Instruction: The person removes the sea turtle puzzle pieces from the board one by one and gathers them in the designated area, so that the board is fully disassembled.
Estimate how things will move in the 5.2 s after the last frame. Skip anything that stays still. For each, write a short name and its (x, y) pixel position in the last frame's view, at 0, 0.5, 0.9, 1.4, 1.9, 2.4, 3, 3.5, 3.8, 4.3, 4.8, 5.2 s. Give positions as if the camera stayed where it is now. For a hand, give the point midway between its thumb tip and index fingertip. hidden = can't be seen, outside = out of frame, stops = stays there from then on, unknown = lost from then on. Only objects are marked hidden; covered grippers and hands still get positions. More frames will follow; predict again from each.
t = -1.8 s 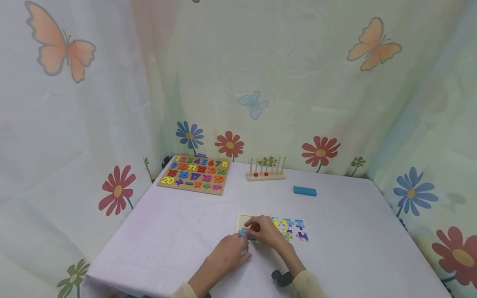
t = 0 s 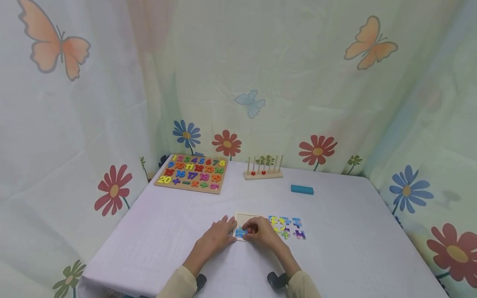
blue corner puzzle piece: (241, 233) (241, 233) (240, 232) (241, 233) (240, 233) (240, 232) (242, 230) (254, 227) (262, 230) (271, 237) (275, 242) (275, 243)
right hand: (253, 234) (253, 233) (253, 233) (253, 231) (254, 229) (253, 229) (255, 226) (267, 224) (276, 227) (285, 233) (290, 237) (289, 240)

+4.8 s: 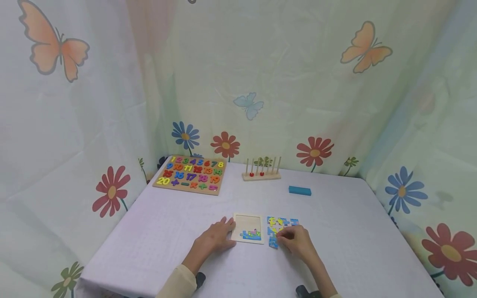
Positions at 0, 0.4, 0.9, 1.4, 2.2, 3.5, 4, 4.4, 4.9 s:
right hand: (288, 238) (288, 240) (288, 241) (285, 245) (270, 223) (259, 235) stops

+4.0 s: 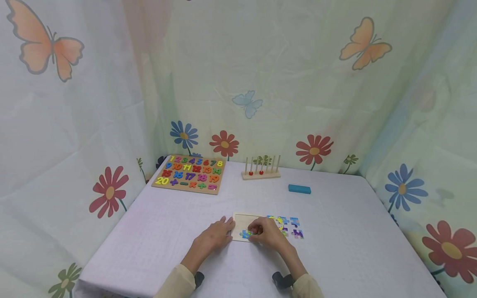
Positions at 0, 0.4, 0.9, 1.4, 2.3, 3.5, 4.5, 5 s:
blue and green edge puzzle piece: (246, 234) (246, 234) (246, 234) (246, 234) (246, 234) (246, 234) (247, 233) (256, 231)
right hand: (259, 235) (259, 234) (260, 235) (260, 235) (260, 235) (261, 233) (261, 230) (271, 227)

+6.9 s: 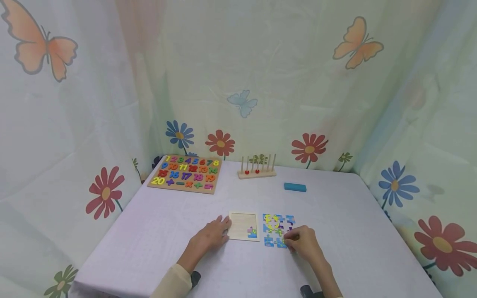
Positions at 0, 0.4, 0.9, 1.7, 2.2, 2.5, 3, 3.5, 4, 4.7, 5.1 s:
right hand: (295, 241) (295, 237) (281, 208) (261, 228) (261, 233) (262, 233) (263, 233) (264, 233) stops

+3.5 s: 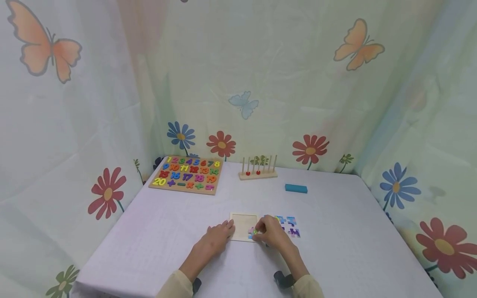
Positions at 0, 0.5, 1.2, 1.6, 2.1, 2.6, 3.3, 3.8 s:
blue, green and pink corner puzzle piece: (253, 234) (253, 234) (253, 235) (251, 234) (265, 230) (287, 230) (299, 245) (299, 245)
right hand: (265, 234) (265, 233) (265, 232) (264, 230) (277, 226) (299, 226) (312, 239) (310, 241)

